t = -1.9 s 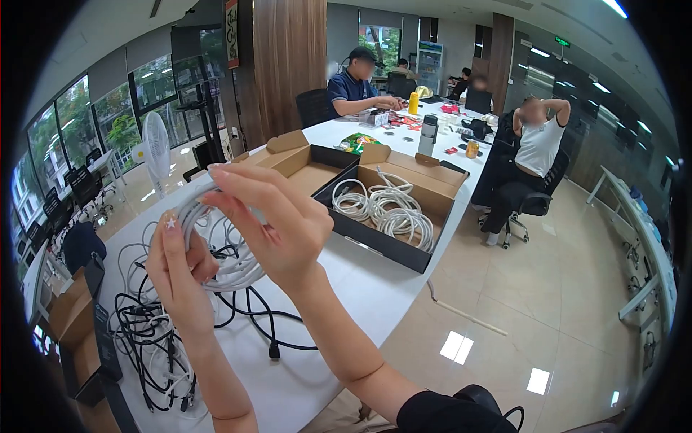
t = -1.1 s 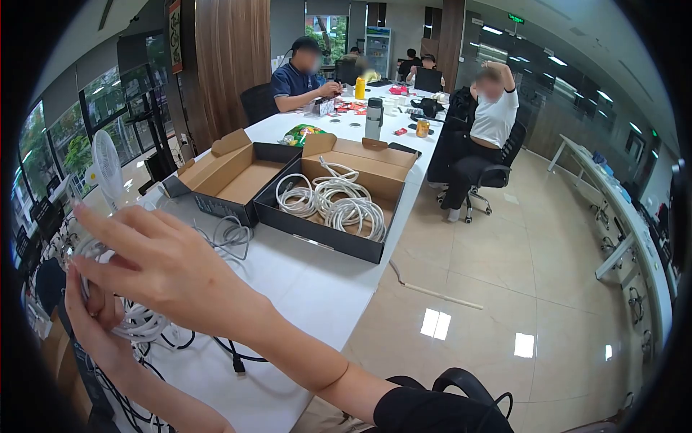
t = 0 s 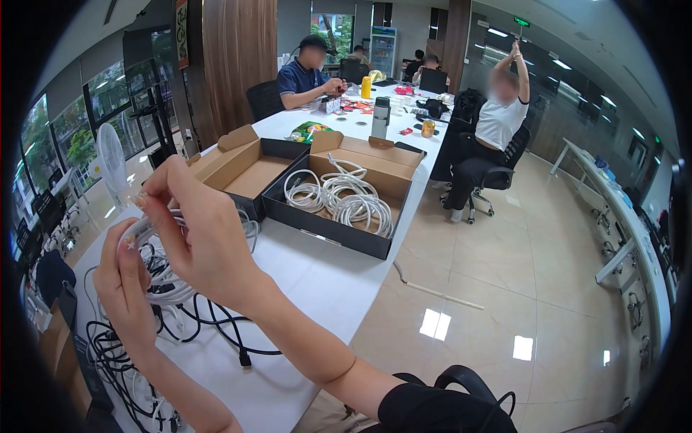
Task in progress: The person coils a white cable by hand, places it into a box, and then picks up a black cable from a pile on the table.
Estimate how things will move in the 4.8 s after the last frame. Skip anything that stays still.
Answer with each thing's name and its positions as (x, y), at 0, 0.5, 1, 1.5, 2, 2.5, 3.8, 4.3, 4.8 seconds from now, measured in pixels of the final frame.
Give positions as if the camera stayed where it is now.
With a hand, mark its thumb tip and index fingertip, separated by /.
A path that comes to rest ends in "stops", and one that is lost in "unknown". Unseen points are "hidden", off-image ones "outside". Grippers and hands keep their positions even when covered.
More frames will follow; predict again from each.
coiled white cable: (160, 265) (154, 282) (145, 276) (137, 278) (153, 263) hidden (135, 207) (328, 161) (332, 200)
left hand: (121, 240)/(133, 223) (101, 241)/(119, 229) (90, 246)/(104, 235) (87, 255)/(93, 231) (169, 214)/(141, 189) (190, 208)/(180, 201) (98, 231)/(122, 254) (139, 229)/(144, 191) (152, 229)/(163, 210)
right hand: (152, 205)/(158, 197) (131, 231)/(126, 207) (135, 240)/(120, 190) (136, 248)/(131, 214) (166, 206)/(195, 149) (142, 223)/(138, 200) (165, 188)/(164, 191) (336, 126)/(337, 141) (318, 180)/(323, 182)

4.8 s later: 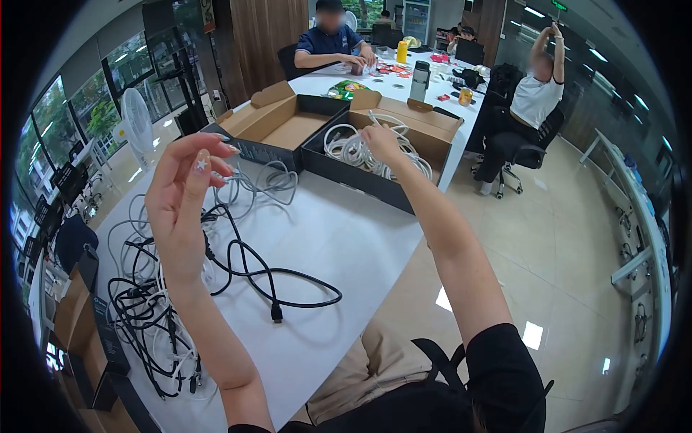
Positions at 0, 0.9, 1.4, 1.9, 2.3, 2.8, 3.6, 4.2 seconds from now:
left hand: (203, 158)/(216, 140) (276, 161)/(283, 157) (316, 170)/(319, 168) (326, 214)/(318, 196) stops
right hand: (361, 134)/(365, 137) (373, 176)/(355, 135) (365, 161)/(362, 131) (377, 166)/(378, 142) (377, 126)/(386, 133) (358, 146)/(363, 139) (362, 132)/(375, 113) (356, 152)/(366, 138)

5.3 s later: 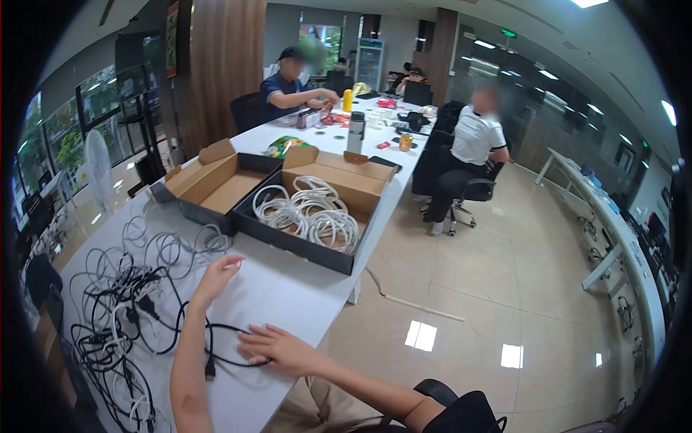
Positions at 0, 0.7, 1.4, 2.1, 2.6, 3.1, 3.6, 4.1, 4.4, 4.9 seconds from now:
thick black power cable: (225, 327) (215, 332) (211, 351) (205, 351) (194, 358) (186, 279) (168, 235) (207, 109) (186, 94) (231, 150)
thin black HDMI cable: (210, 344) (210, 344) (177, 316) (140, 294) (133, 306) (129, 304) (205, 336) stops
left hand: (239, 268)/(242, 261) (162, 340)/(158, 327) (211, 345)/(202, 326) (153, 323)/(132, 302) (119, 316)/(112, 301) (119, 318)/(111, 305) (139, 318)/(125, 309) (112, 256)/(111, 259) (44, 176)/(45, 174) (84, 246)/(86, 248)
right hand: (263, 360)/(244, 346) (260, 340)/(252, 334) (235, 365)/(219, 347) (184, 344)/(168, 323) (168, 347)/(156, 320) (147, 260)/(138, 250) (136, 203)/(124, 186) (226, 147)/(228, 108) (270, 132)/(271, 101) (405, 162)/(419, 134)

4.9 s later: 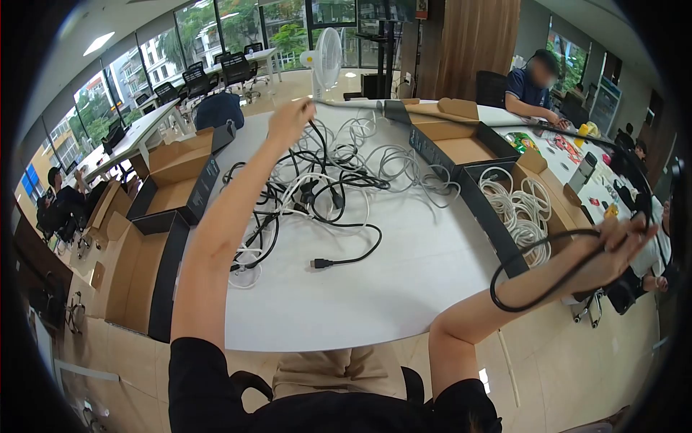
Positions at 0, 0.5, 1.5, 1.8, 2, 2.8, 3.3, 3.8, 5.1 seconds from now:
thick black power cable: (530, 124) (526, 142) (429, 187) (415, 287) (447, 310) (511, 364) (446, 378) (478, 386) (397, 190)
left hand: (313, 107)/(311, 109) (334, 51)/(334, 84) (238, 97)/(228, 83) (195, 111)/(214, 96) (265, 124)/(275, 132) (334, 303)/(352, 173) (364, 149)/(371, 129) (403, 298)/(402, 292) (179, 298)/(169, 332)
right hand: (637, 236)/(651, 221) (622, 223)/(631, 211) (569, 307)/(574, 287) (529, 334)/(534, 315) (552, 360)/(563, 341) outside/(580, 428) (533, 429)/(543, 412) unknown

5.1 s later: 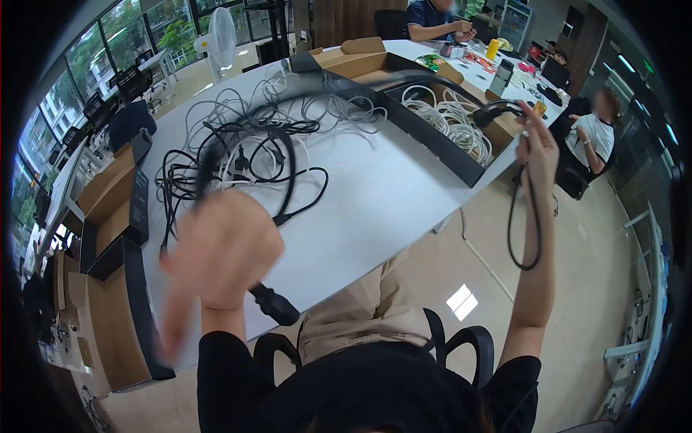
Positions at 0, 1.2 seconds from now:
thick black power cable: (346, 89) (327, 192)
left hand: (162, 260)/(165, 318) (355, 98)/(364, 113)
right hand: (530, 122)/(523, 105) (386, 259)/(367, 250)

